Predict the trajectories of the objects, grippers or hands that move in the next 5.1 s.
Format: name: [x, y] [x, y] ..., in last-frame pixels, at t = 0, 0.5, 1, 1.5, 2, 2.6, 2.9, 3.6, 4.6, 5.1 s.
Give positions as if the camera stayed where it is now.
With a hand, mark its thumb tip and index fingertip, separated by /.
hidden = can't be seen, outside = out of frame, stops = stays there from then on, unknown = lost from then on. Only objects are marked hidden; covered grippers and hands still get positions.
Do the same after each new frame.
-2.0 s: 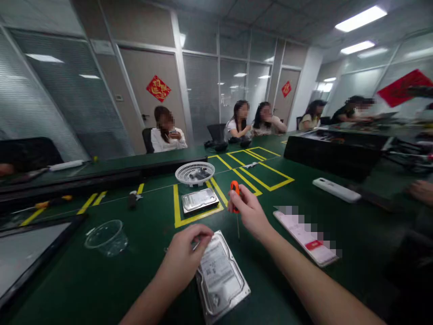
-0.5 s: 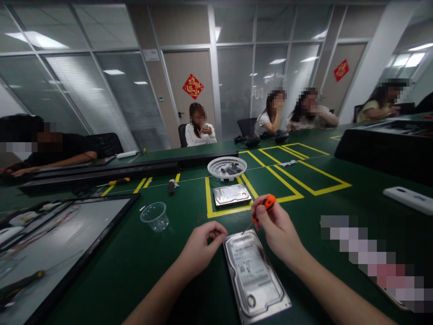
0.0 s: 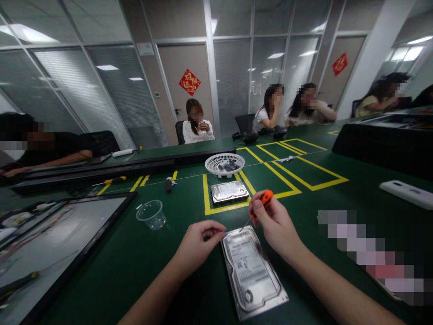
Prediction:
orange and black screwdriver: [258, 206] [256, 208] [244, 201] [233, 204] [235, 202] [245, 198] [245, 199] [246, 199] [256, 191] [251, 194]
left hand: [226, 234]/[227, 232] [225, 235]/[226, 235] [222, 230]/[223, 229] [219, 228]/[222, 225] [225, 234]/[226, 230] [224, 233]/[223, 235] [226, 235]/[224, 240] [223, 236]/[224, 241] [221, 233]/[222, 236] [219, 232]/[223, 232]
right hand: [253, 200]/[252, 205] [252, 201]/[250, 208] [235, 200]/[240, 195] [225, 211]/[229, 203] [227, 209]/[231, 201] [237, 202]/[241, 194] [237, 203]/[241, 195] [238, 201]/[243, 194] [248, 194]/[251, 190] [243, 200]/[246, 194]

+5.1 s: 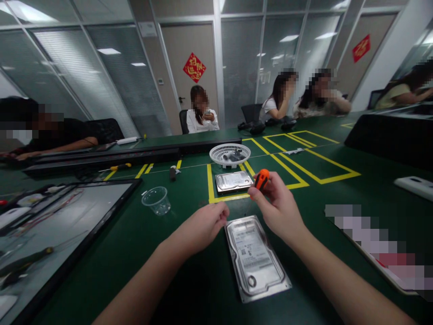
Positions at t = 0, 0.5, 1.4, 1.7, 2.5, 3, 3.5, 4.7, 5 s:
orange and black screwdriver: [259, 183] [243, 193] [234, 195] [231, 195] [228, 191] stops
right hand: [250, 188]/[253, 183] [235, 198]/[237, 187] [227, 200]/[227, 187] [224, 201]/[225, 186] [222, 197]/[222, 191] [221, 202]/[219, 194] [224, 203]/[223, 194] [226, 204]/[222, 196] [224, 206]/[223, 201]

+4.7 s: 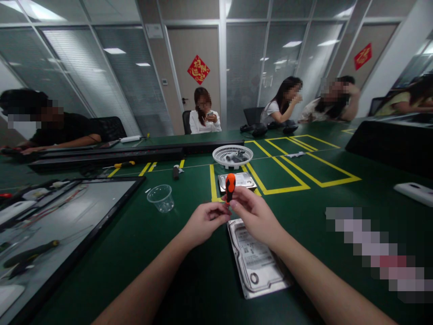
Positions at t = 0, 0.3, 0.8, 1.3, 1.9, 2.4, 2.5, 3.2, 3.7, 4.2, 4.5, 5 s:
left hand: [231, 218]/[229, 218] [231, 219]/[229, 216] [231, 218]/[229, 215] [231, 219]/[230, 215] [231, 219]/[230, 217] [231, 219]/[230, 216] [231, 219]/[229, 217] [231, 219]/[230, 216] [232, 218]/[230, 216] [231, 219]/[229, 217] [230, 215]/[230, 213] [216, 198]/[214, 202]

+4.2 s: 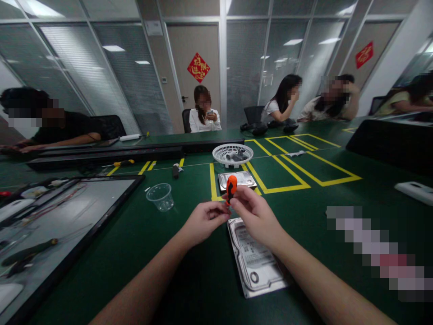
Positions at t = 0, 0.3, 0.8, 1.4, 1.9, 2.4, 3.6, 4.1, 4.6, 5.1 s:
left hand: [231, 217]/[230, 216] [231, 214]/[230, 212] [216, 197]/[215, 201] [230, 215]/[230, 213] stops

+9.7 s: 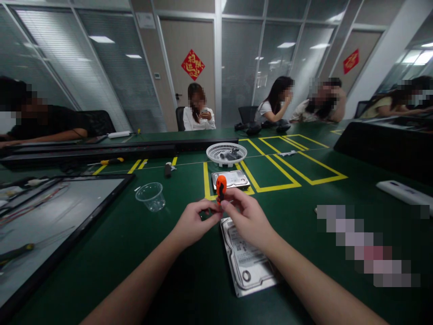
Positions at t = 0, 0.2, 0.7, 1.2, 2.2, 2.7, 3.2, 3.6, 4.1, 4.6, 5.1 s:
orange and black screwdriver: [221, 190] [222, 192] [221, 190] [221, 191] [224, 192] [223, 191] [224, 190] [218, 190] [229, 183] [226, 187] [225, 187]
left hand: [222, 215]/[223, 214] [222, 215]/[223, 215] [222, 215]/[223, 215] [222, 215]/[222, 215] [223, 214]/[224, 213] [223, 214]/[224, 214] [223, 214]/[224, 214] [219, 209]/[222, 207] [223, 207]/[225, 194] [227, 203]/[224, 200] [228, 204]/[224, 201]
right hand: [222, 203]/[217, 198] [221, 203]/[218, 198] [223, 202]/[216, 196] [223, 202]/[217, 196] [223, 202]/[222, 198] [222, 201]/[219, 193] [226, 198]/[222, 179] [216, 199]/[216, 190] [224, 190]/[228, 183] [221, 195]/[225, 186] [221, 195]/[224, 188]

